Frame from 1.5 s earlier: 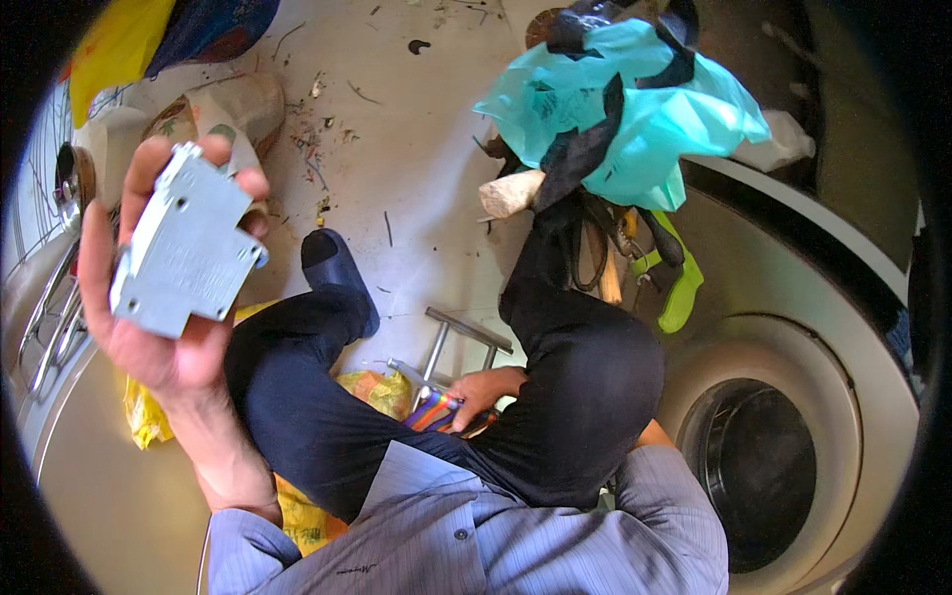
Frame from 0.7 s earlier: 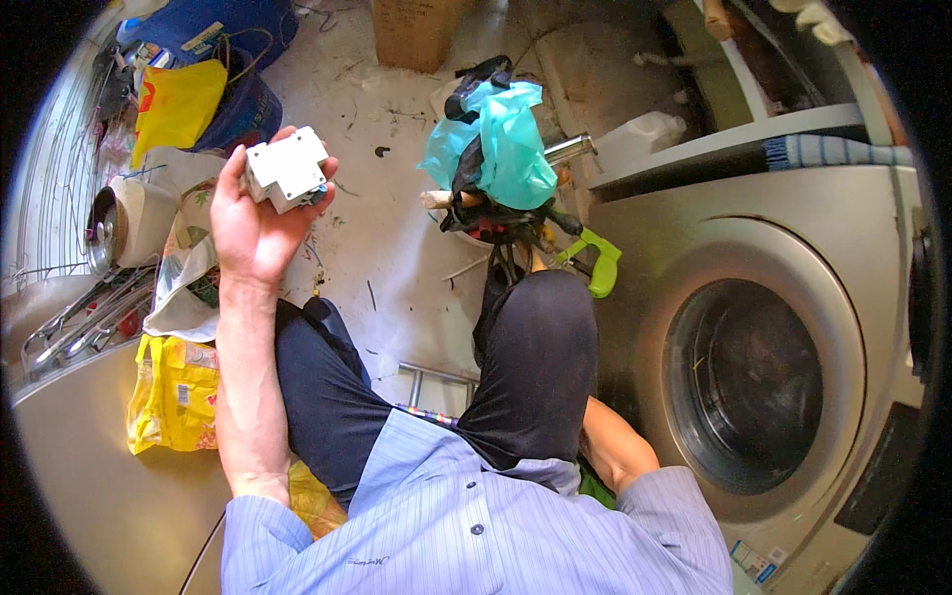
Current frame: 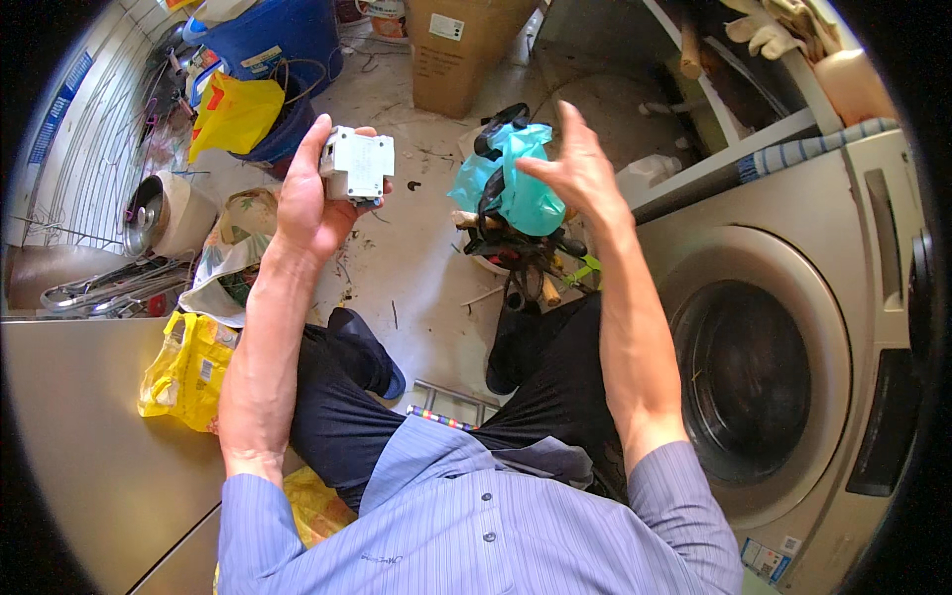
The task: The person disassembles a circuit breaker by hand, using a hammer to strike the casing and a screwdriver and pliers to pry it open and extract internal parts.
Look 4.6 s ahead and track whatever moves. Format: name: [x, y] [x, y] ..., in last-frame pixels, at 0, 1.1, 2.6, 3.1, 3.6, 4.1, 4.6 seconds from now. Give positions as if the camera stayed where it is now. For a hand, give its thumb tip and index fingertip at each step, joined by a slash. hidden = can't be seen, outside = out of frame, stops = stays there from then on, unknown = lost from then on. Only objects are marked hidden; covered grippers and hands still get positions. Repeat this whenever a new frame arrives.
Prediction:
white circuit breaker: [359, 165] [291, 168] [296, 169] [306, 170] [328, 176] [338, 191] [400, 231]
teal plastic bag with black straps: [509, 176] [552, 130] [492, 156] stops
claw hammer with wooden handle: [472, 220] [472, 220] [521, 192] [553, 185] [565, 194] [560, 205] [557, 204]
left hand: [321, 123]/[373, 127] [252, 137]/[298, 132] [259, 137]/[299, 134] [270, 136]/[313, 134] [292, 135]/[341, 136] [305, 149]/[353, 151] [396, 190]/[426, 194]
right hand: [525, 163]/[566, 106] [583, 84]/[579, 72] [518, 181]/[533, 189] [574, 137]/[574, 158] [609, 159]/[597, 172] [605, 171]/[591, 184] [599, 165]/[597, 179]

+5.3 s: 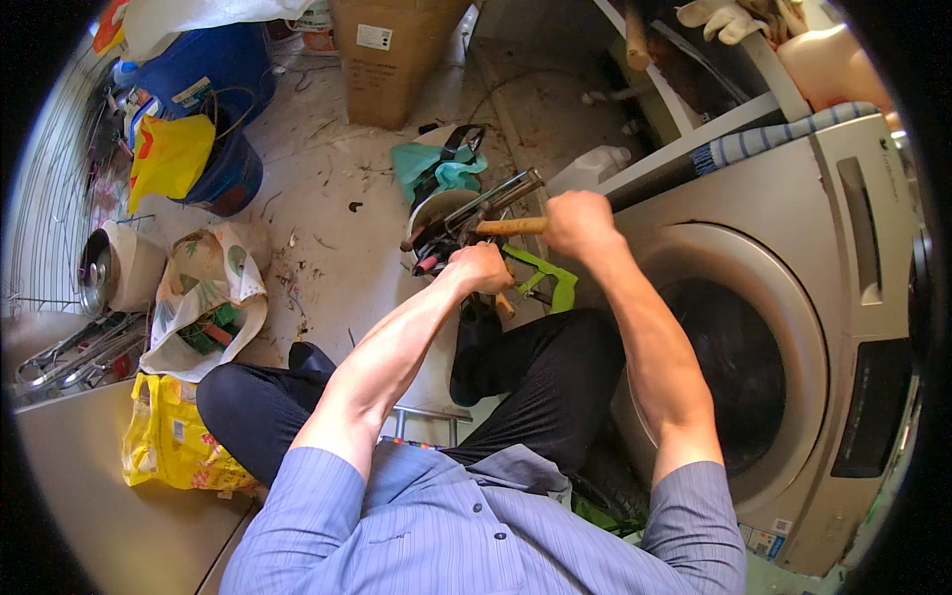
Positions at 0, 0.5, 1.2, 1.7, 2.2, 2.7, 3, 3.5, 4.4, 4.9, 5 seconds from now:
white circuit breaker: hidden hidden [301, 264] [333, 278] [357, 308] [368, 304] [366, 290] [367, 297] [371, 290] [374, 297] [373, 301]
claw hammer with wooden handle: [513, 226] [504, 204] [353, 330] [356, 358] stops
left hand: [506, 278]/[487, 255] [506, 284]/[490, 276] [266, 235]/[311, 228] [290, 271]/[336, 221] [314, 293]/[359, 251] [335, 284]/[382, 264] [331, 262]/[373, 257] [335, 268]/[383, 282] [336, 268]/[388, 281] stops
right hand: [552, 232]/[563, 225] [517, 247]/[530, 253] [393, 348]/[399, 338] [375, 269]/[372, 260] [385, 349]/[369, 264] [387, 351]/[360, 267] [380, 333]/[372, 253] [386, 324]/[375, 278] [382, 327]/[371, 264] [381, 342]/[381, 276] [381, 342]/[382, 286]

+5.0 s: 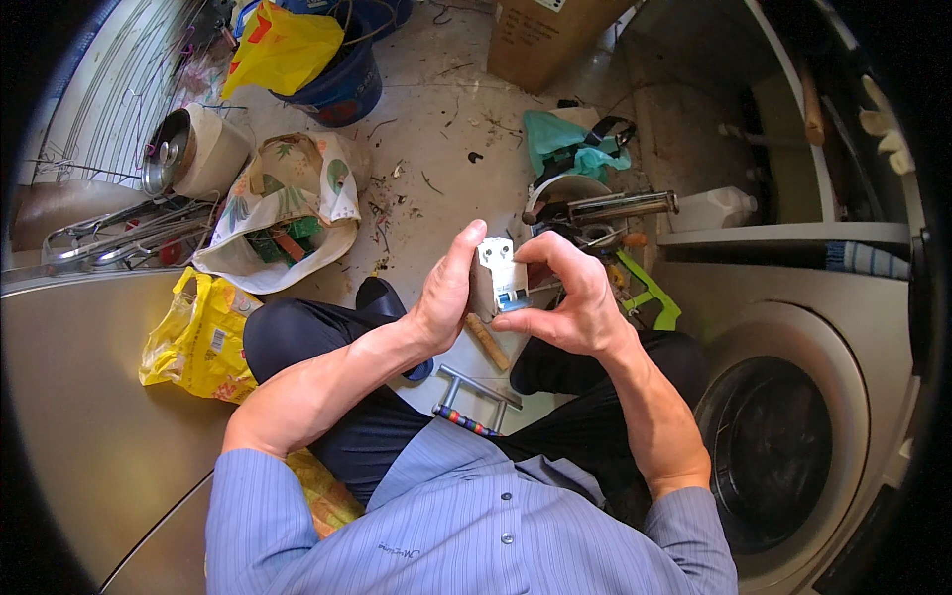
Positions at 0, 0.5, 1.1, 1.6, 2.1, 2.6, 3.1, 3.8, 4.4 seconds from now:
white circuit breaker: [501, 275] [495, 281] [502, 283] [500, 286] [466, 248] [444, 199] [433, 196] [454, 224] [456, 235]
black-handled screwdriver: hidden hidden hidden hidden hidden hidden [570, 238] [647, 196] [650, 200]
left hand: [475, 221]/[517, 249] [477, 235]/[511, 274] [474, 234]/[520, 261] [478, 248]/[524, 265] [485, 262]/[480, 230] [417, 145]/[449, 166] [390, 145]/[466, 171] [430, 175]/[486, 184] [449, 178]/[515, 183]
right hand: [500, 323]/[521, 264] [511, 251]/[514, 257] [507, 287]/[516, 262] [501, 305]/[521, 272] [480, 285]/[488, 270] [550, 237]/[555, 227] [575, 241]/[575, 233] [676, 171]/[703, 151] [691, 188]/[715, 160]

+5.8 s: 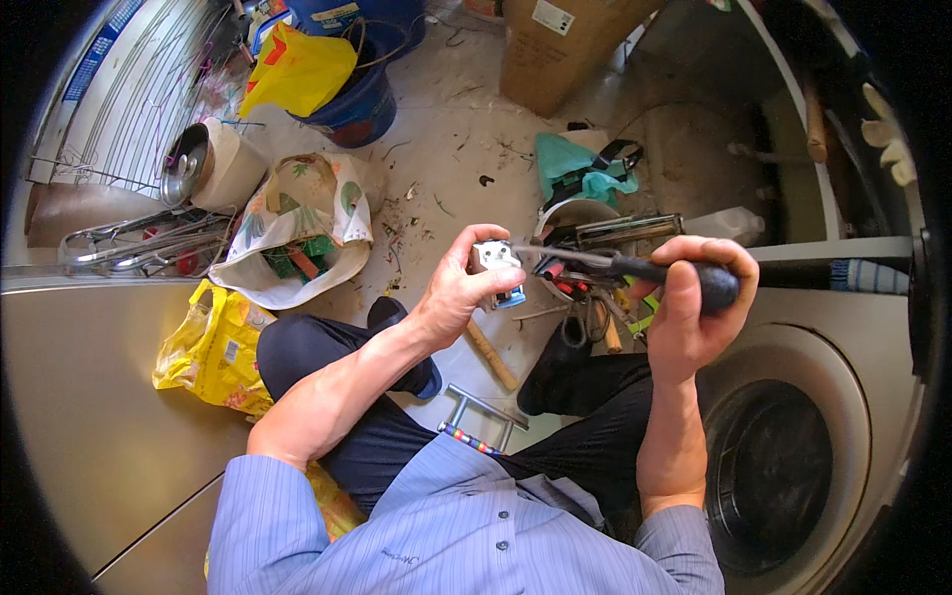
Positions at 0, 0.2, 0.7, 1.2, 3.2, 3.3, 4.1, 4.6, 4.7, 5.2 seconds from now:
white circuit breaker: [498, 274] [494, 298] [486, 318] [493, 333] [361, 258] [370, 257] [465, 267] [464, 273] [464, 271] [452, 255]
black-handled screwdriver: [632, 268] [658, 243] [633, 238] [645, 251] [630, 223] [629, 225] [591, 274] [566, 275] [559, 273] [542, 269]
left hand: [513, 274]/[502, 238] [499, 253]/[508, 256] [520, 268]/[527, 251] [533, 293]/[537, 297] [329, 199]/[364, 215] [334, 198]/[374, 214] [485, 267]/[479, 229] [482, 267]/[477, 238] [482, 266]/[477, 237] [477, 255]/[463, 226]
right hand: [676, 267]/[706, 244] [712, 243]/[733, 224] [683, 208]/[692, 195] [701, 204]/[703, 197] [694, 201]/[692, 185] [691, 204]/[691, 188] [669, 296]/[688, 263] [617, 292]/[638, 262] [612, 288]/[632, 261] [591, 287]/[611, 268]

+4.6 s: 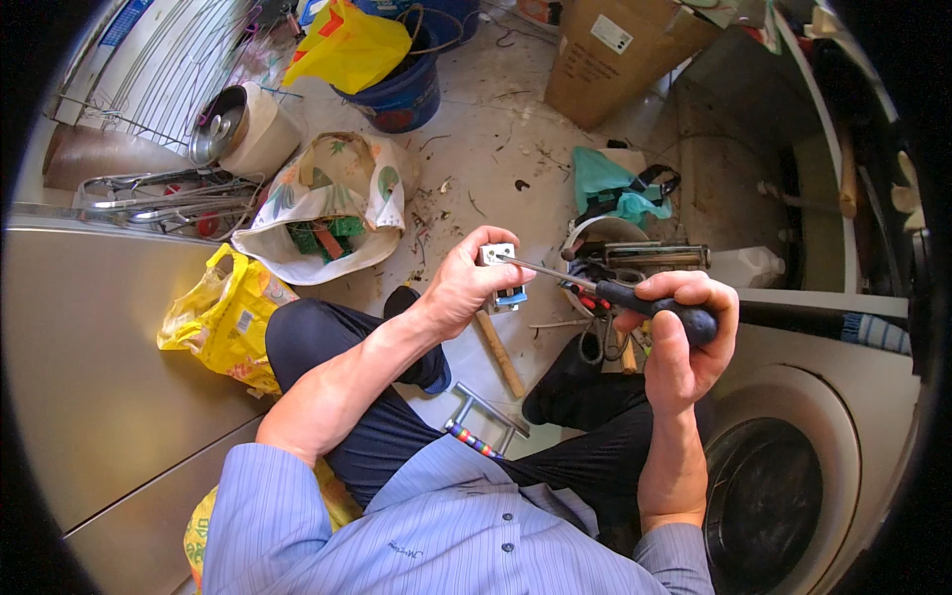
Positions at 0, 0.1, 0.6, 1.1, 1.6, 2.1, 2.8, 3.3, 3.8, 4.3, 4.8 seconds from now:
white circuit breaker: [501, 275] [502, 274] [491, 256] [482, 246] [452, 214] [456, 215] [467, 214] [461, 205] [455, 202] [452, 199] [443, 195]
black-handled screwdriver: [613, 293] [605, 290] [588, 284] [571, 302] [548, 286] [546, 282] [570, 260] [575, 245] [566, 253] [571, 246] [562, 248]
left hand: [521, 272]/[518, 243] [522, 271]/[517, 242] [518, 259]/[505, 228] [515, 257]/[490, 223] [475, 224]/[441, 179] [483, 228]/[448, 185] [493, 225]/[455, 180] [490, 222]/[438, 163] [489, 220]/[426, 159] [500, 217]/[422, 151] [500, 213]/[419, 147]
right hand: [659, 316]/[682, 291] [653, 312]/[676, 289] [632, 308]/[654, 293] [599, 330]/[622, 321] [576, 307]/[561, 307] [581, 296]/[589, 279] [627, 257]/[649, 251] [638, 255]/[647, 246] [619, 268]/[633, 257] [626, 264]/[637, 242] [622, 268]/[649, 231]

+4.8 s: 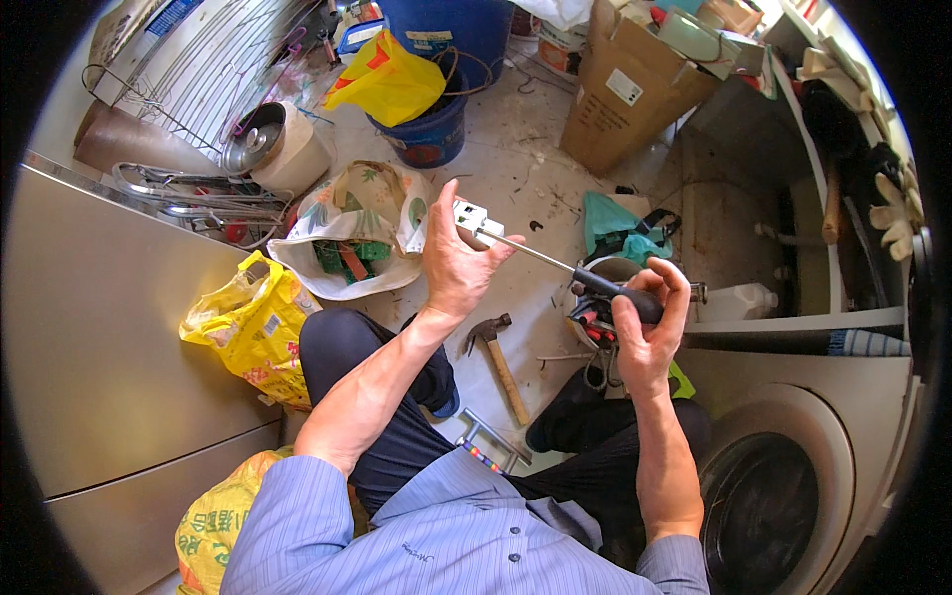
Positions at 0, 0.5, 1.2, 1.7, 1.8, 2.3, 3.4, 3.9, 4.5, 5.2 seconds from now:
white circuit breaker: [476, 225] [476, 228] [468, 224] [461, 222] [462, 221] [463, 220] [478, 223] [495, 237] [500, 249] [499, 250]
black-handled screwdriver: [577, 274] [579, 277] [580, 271] [573, 274] [574, 272] [571, 276] [582, 265] [593, 277] [615, 270] [603, 275]
left hand: [523, 244]/[458, 181] [522, 246]/[459, 186] [518, 244]/[441, 175] [514, 241]/[430, 169] [513, 239]/[428, 168] [515, 238]/[432, 168] [525, 246]/[458, 180] [521, 257]/[482, 195] [528, 252]/[497, 207] [521, 248]/[496, 211]
right hand: [627, 291]/[650, 260] [626, 289]/[648, 256] [634, 271]/[634, 250] [637, 268]/[620, 260] [635, 267]/[619, 257] [631, 269]/[614, 259] [633, 281]/[649, 255] [645, 287]/[657, 264] [667, 278]/[665, 276] [645, 286]/[650, 282]

